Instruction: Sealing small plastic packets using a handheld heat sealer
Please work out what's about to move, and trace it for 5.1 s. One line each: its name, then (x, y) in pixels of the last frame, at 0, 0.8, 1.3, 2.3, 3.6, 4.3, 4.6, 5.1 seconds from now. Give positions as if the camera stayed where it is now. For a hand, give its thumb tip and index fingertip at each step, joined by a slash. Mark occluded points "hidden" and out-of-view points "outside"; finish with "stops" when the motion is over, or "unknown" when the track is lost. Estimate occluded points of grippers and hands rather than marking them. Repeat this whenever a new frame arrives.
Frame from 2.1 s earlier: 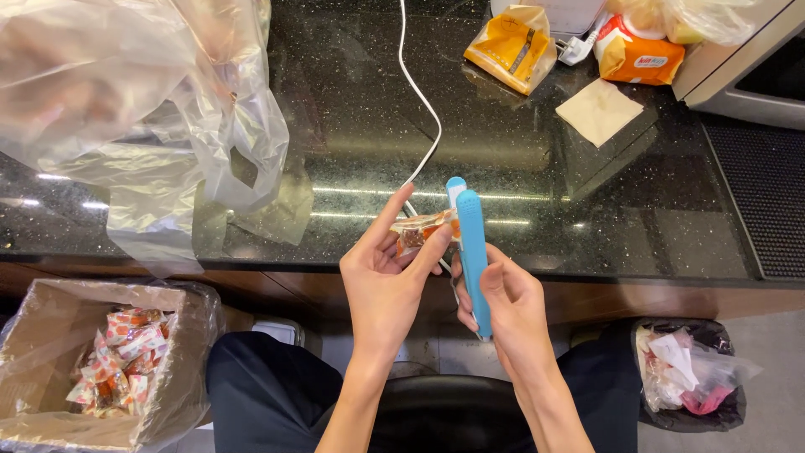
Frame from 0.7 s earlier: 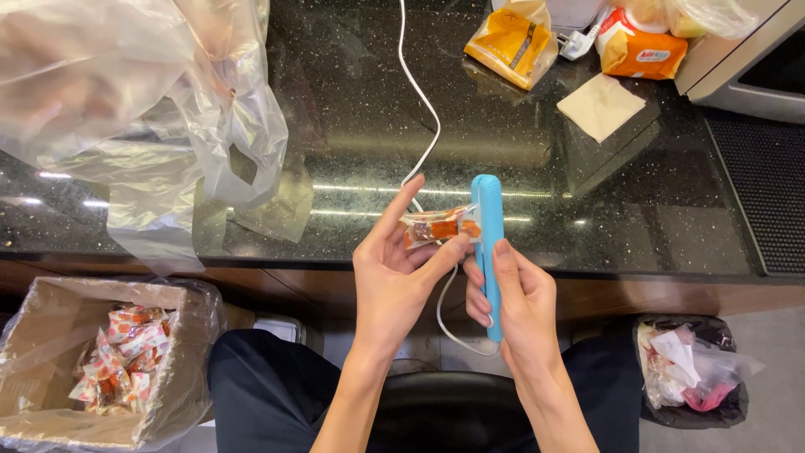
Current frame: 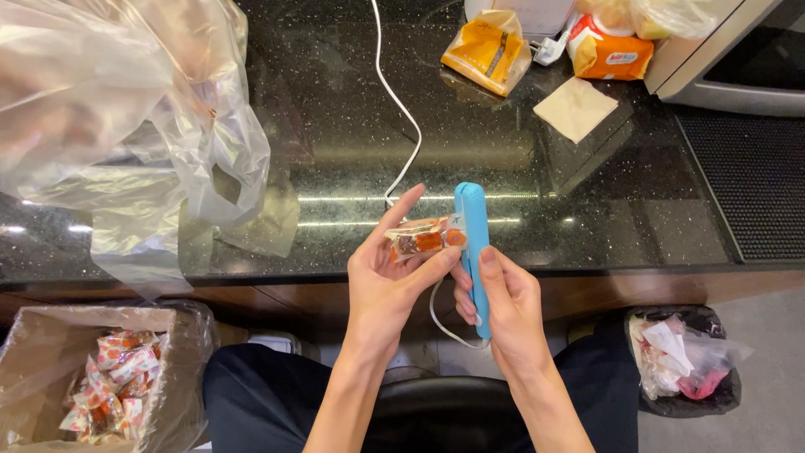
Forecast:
blue handheld heat sealer: (475, 257) (510, 260) (484, 263) (454, 254) (476, 244) (472, 249) (494, 235) (505, 236)
small orange and clear snack packet: (425, 238) (462, 237) (437, 274) (412, 268) (424, 240) (419, 241) (426, 233) (96, 397)
left hand: (454, 253)/(422, 188) (502, 261)/(499, 255) (498, 255)/(479, 286) (460, 240)/(464, 243) (460, 240)/(434, 204) (457, 242)/(425, 200) (440, 241)/(426, 211) (104, 366)/(97, 364)
right hand: (485, 250)/(464, 280) (522, 264)/(494, 289) (493, 270)/(467, 291) (457, 263)/(445, 285) (476, 248)/(455, 260) (476, 251)/(453, 260) (489, 249)/(472, 234) (500, 242)/(486, 236)

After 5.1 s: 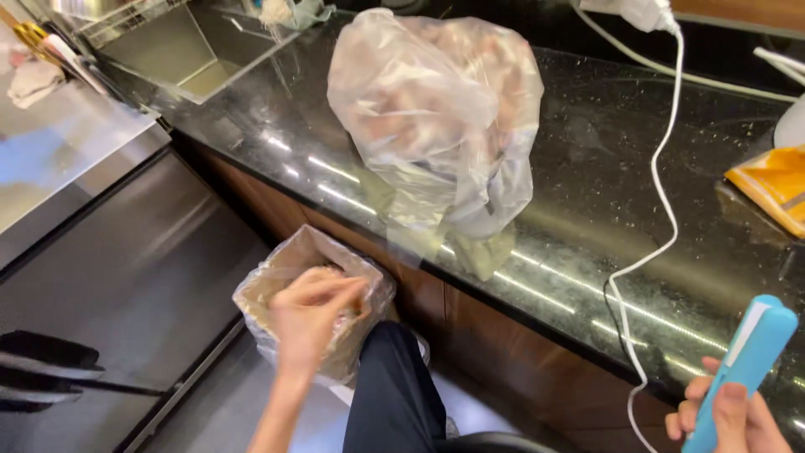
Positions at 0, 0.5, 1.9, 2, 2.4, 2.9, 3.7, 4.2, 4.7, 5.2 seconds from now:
blue handheld heat sealer: (737, 380) (726, 373) (699, 372) (693, 374) (676, 372) (676, 372) (684, 380) (691, 382) (697, 386) (710, 381)
small orange and clear snack packet: hidden hidden (621, 310) (635, 321) (625, 327) (624, 327) (635, 330) (643, 335) (653, 335) (648, 340)
left hand: (367, 287)/(364, 282) (429, 153)/(444, 158) (626, 310)/(618, 288) (642, 319)/(636, 303) (644, 324)/(640, 307) (645, 325)/(639, 304) (671, 355)/(642, 279) (676, 363)/(652, 286) (676, 370)/(665, 301) (676, 369)/(668, 326)
right hand: (730, 382)/(706, 367) (718, 373)/(695, 358) (699, 384)/(662, 354) (700, 386)/(655, 356) (683, 380)/(643, 364) (679, 379)/(642, 368) (697, 389)/(643, 378) (701, 393)/(646, 374) (709, 398)/(655, 387) (707, 384)/(669, 370)

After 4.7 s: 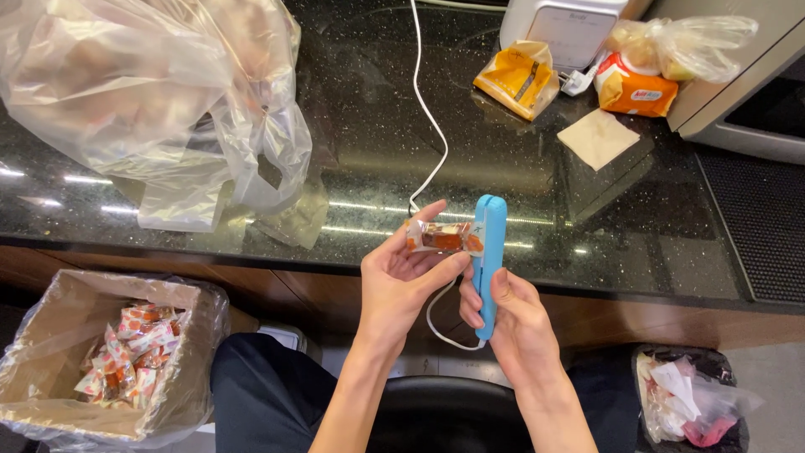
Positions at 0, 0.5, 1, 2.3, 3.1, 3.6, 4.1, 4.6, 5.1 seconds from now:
blue handheld heat sealer: (488, 264) (493, 256) (472, 253) (476, 265) (476, 265) (485, 257) (494, 260) (485, 261) (483, 257)
small orange and clear snack packet: (444, 238) (442, 244) (422, 254) (425, 250) (424, 250) (430, 248) (411, 280) (135, 341) hidden
left hand: (465, 260)/(446, 204) (466, 259)/(454, 225) (472, 256)/(443, 218) (462, 253)/(432, 212) (460, 252)/(430, 211) (452, 250)/(422, 212) (409, 256)/(403, 262) (133, 330)/(132, 346) (217, 110)/(229, 94)
right hand: (496, 270)/(464, 279) (490, 261)/(468, 261) (471, 266)/(457, 263) (479, 263)/(459, 267) (480, 263)/(456, 268) (489, 257)/(461, 263) (491, 275)/(473, 254) (485, 273)/(467, 257) (483, 266)/(467, 248)

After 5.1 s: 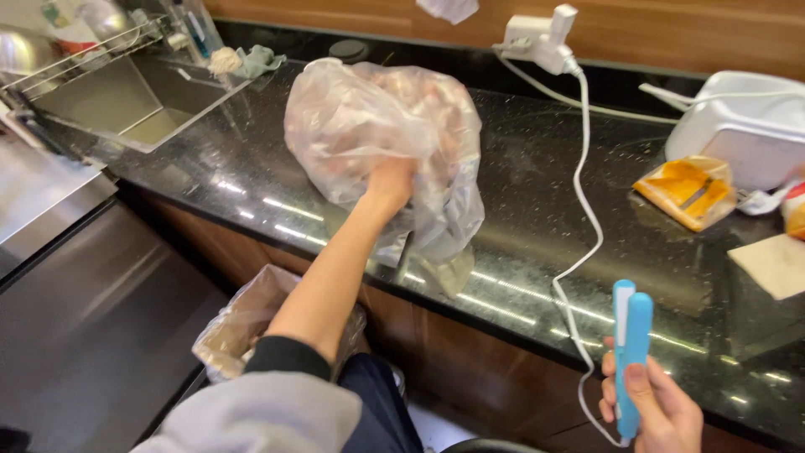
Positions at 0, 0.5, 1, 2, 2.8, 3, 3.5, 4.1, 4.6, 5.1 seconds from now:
blue handheld heat sealer: (630, 359) (634, 364) (647, 357) (686, 374) (610, 364) (609, 363) (611, 365) (612, 352) (595, 361) (579, 356)
small orange and clear snack packet: hidden (400, 168) (563, 306) (594, 357) (565, 338) (563, 337) (567, 341) (562, 340) (550, 335) (548, 339)
left hand: (404, 175)/(416, 165) (406, 171)/(404, 163) (563, 327)/(546, 288) (603, 358)/(603, 342) (600, 343)/(574, 295) (595, 341)/(570, 294) (598, 346)/(571, 295) (595, 349)/(568, 297) (579, 337)/(578, 318) (562, 335)/(565, 330)
right hand: (630, 367)/(610, 344) (636, 369)/(611, 345) (638, 367)/(617, 341) (617, 363)/(644, 354) (634, 362)/(585, 357) (627, 358)/(586, 371) (623, 359)/(585, 365) (617, 361)/(598, 357) (594, 372)/(589, 361) (568, 375)/(580, 350)

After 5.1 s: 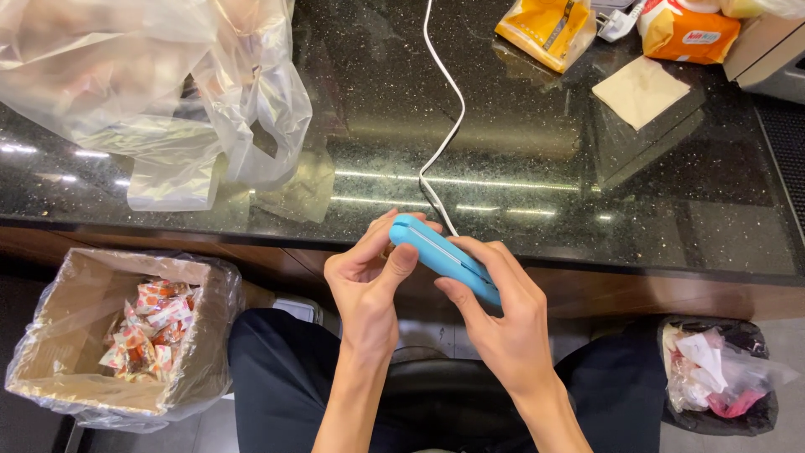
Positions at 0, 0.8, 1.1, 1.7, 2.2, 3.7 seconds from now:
blue handheld heat sealer: (445, 258) (470, 260) (487, 262) stops
small orange and clear snack packet: (409, 249) (410, 256) (430, 256) stops
left hand: (417, 244)/(426, 232) (456, 248)/(443, 219) (470, 255)/(445, 208) (471, 255)/(451, 199) stops
right hand: (439, 280)/(448, 249) (465, 273)/(457, 258) (489, 263)/(467, 278) (493, 256)/(467, 272) stops

